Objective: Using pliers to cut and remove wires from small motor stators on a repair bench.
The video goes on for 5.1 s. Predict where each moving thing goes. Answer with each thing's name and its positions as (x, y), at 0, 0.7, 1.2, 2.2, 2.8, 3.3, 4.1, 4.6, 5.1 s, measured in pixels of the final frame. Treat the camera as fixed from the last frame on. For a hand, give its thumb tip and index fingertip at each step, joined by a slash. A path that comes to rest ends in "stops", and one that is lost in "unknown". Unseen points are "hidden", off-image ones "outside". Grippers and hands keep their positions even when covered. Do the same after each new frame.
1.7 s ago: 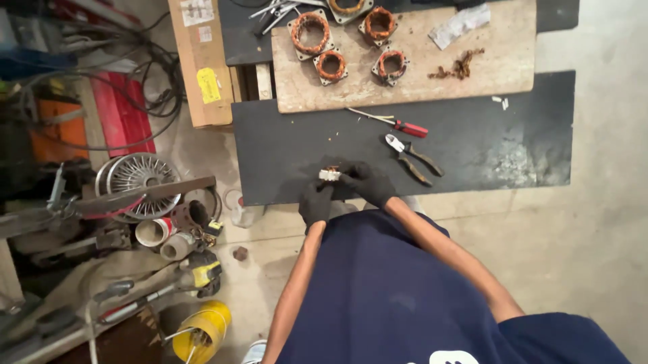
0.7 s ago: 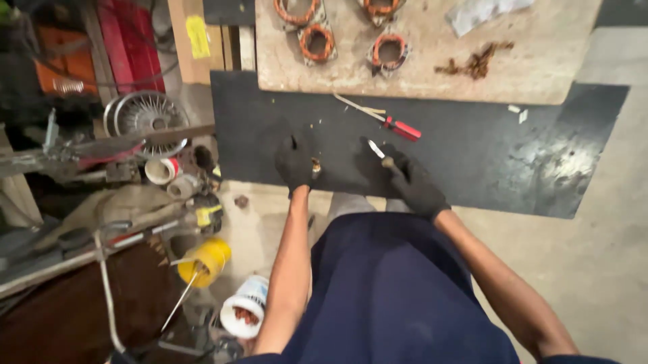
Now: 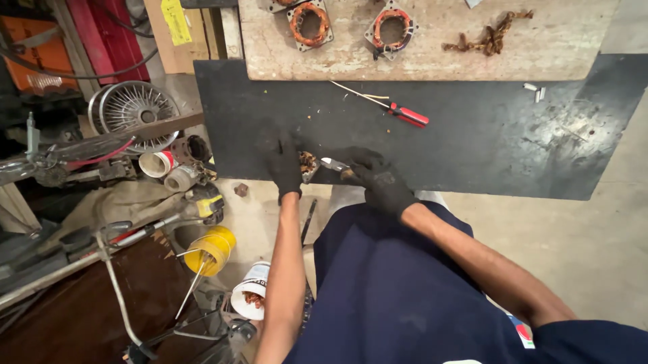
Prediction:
left hand: (285, 125)/(285, 130) (292, 135)/(302, 144) (291, 133)/(298, 147) (295, 125)/(301, 136) (286, 132)/(285, 136) (289, 131)/(298, 142) (293, 133)/(295, 141) (296, 124)/(295, 134) (299, 131)/(303, 141)
right hand: (364, 185)/(348, 170) (359, 179)/(339, 173) (357, 184)/(336, 168) (340, 177)/(344, 171) (336, 177)/(334, 151) (337, 179)/(335, 161) (336, 174)/(337, 158) (335, 177)/(331, 159) (344, 175)/(345, 169)

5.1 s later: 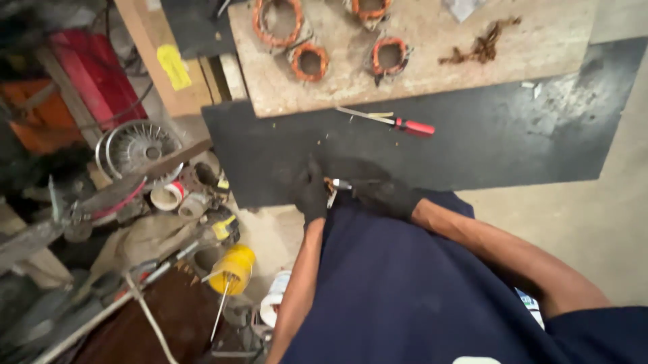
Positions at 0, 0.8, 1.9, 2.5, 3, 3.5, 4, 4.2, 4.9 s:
cutting pliers with black and yellow handles: (355, 188) (359, 189) (361, 208) (359, 211) (359, 205) (358, 198) (360, 193) (362, 191) (362, 200)
left hand: (314, 160)/(318, 167) (316, 166)/(317, 175) (339, 198)/(312, 189) (337, 202)/(310, 188) (339, 200)/(311, 189) (339, 201)/(309, 185) (337, 197)/(308, 182) (332, 193)/(307, 182) (342, 199)/(307, 182)
right hand: (362, 193)/(362, 186) (356, 199)/(360, 178) (364, 215)/(361, 203) (366, 205)/(359, 205) (356, 207)/(354, 201) (362, 190)/(358, 195) (356, 195)/(363, 180) (358, 198)/(361, 178) (364, 212)/(358, 196)

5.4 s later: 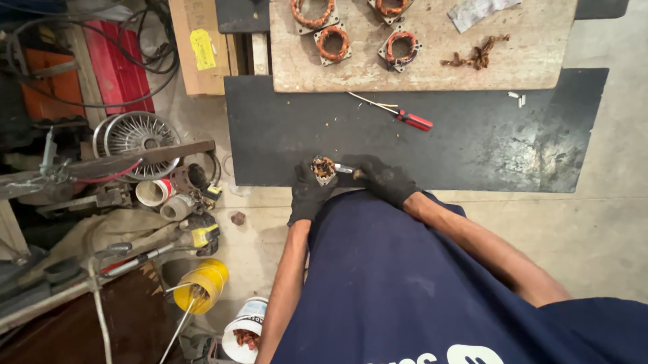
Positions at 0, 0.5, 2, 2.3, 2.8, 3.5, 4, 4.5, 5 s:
left hand: (339, 179)/(312, 161) (337, 177)/(313, 161) (337, 175)/(307, 159) (337, 178)/(313, 160) (337, 178)/(311, 163) (338, 177)/(308, 160) (337, 176)/(311, 161) (335, 174)/(311, 157) (411, 183)/(394, 168)
right hand: (361, 184)/(360, 168) (362, 183)/(361, 170) (354, 183)/(358, 163) (359, 185)/(359, 168) (364, 191)/(353, 169) (361, 187)/(353, 163) (357, 187)/(356, 170) (348, 178)/(353, 164) (354, 174)/(360, 160)

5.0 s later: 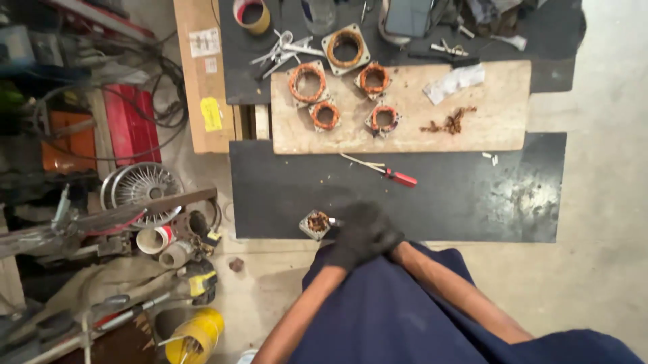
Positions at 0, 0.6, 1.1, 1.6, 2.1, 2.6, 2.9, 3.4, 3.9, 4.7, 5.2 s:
small square motor stator with copper windings: (316, 224) (316, 224) (324, 219) (324, 213) (326, 217) (322, 218) (319, 218) (316, 222) (316, 222) (320, 219) (322, 214)
left hand: (400, 236)/(384, 222) (397, 200)/(383, 193) (309, 207)/(300, 202) (318, 206)/(308, 197) (320, 210)/(312, 203) (317, 209)/(308, 201) (316, 213)/(308, 205) (389, 205)/(384, 207) (374, 198)/(370, 200) (307, 210)/(307, 210) (312, 213)/(306, 203)
right hand: (349, 225)/(353, 211) (360, 173)/(365, 160) (354, 237)/(358, 221) (360, 231)/(356, 219) (366, 234)/(362, 215) (350, 229)/(352, 221) (347, 233)/(350, 219) (354, 225)/(358, 206) (359, 184)/(364, 167) (353, 236)/(350, 218) (360, 235)/(355, 216)

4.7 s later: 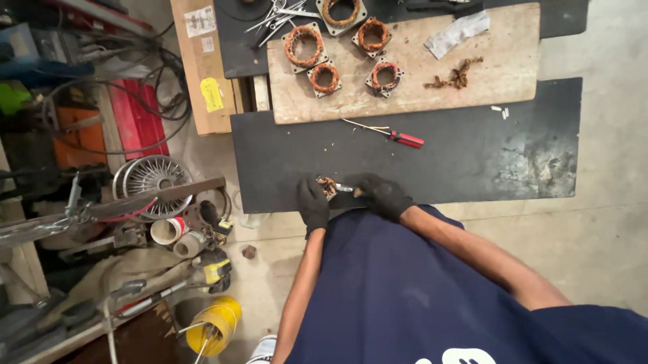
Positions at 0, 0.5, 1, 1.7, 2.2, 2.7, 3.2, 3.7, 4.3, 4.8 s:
small square motor stator with copper windings: (325, 188) (328, 186) (329, 188) (325, 183) (297, 184) (297, 174) (308, 177) (306, 173) (311, 170) (318, 172)
cutting pliers with black and yellow handles: (357, 191) (357, 190) (360, 191) (364, 192) (365, 214) (399, 177) (392, 164) (383, 154) (381, 149) (395, 153)
left hand: (311, 178)/(311, 179) (317, 184)/(311, 174) (320, 188)/(311, 174) (314, 186)/(309, 170) (286, 182)/(284, 156) (263, 166)/(301, 154) (266, 163)/(302, 157) (257, 166)/(284, 139) (305, 169)/(307, 167) (304, 173)/(298, 153)
right hand: (359, 201)/(355, 184) (366, 201)/(360, 184) (354, 200)/(353, 178) (361, 204)/(357, 179) (352, 231)/(353, 227) (399, 200)/(382, 174) (410, 172)/(387, 158) (412, 156)/(367, 138) (411, 131)/(373, 131) (414, 165)/(386, 154)

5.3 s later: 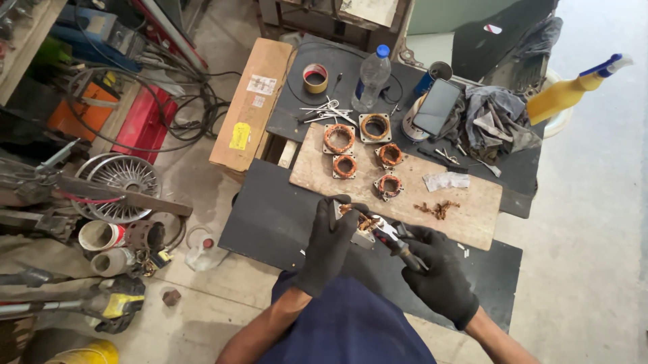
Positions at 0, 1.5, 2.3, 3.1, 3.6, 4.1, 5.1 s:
small square motor stator with copper windings: (356, 223) (350, 251) (352, 261) (355, 230) (338, 233) (347, 235) (334, 229)
cutting pliers with black and yellow handles: (401, 246) (399, 297) (398, 298) (384, 277) (399, 261) (392, 254) (400, 260)
left hand: (353, 215)/(349, 203) (343, 236)/(348, 230) (346, 243)/(359, 245) (341, 215)/(357, 212) (324, 213)/(347, 218) (335, 211)/(352, 217) (325, 213)/(355, 225)
right hand: (414, 270)/(394, 251) (410, 334)/(388, 320) (390, 327)/(397, 309) (380, 277)/(377, 262) (399, 299)/(387, 268) (395, 268)/(389, 249) (411, 303)/(388, 273)

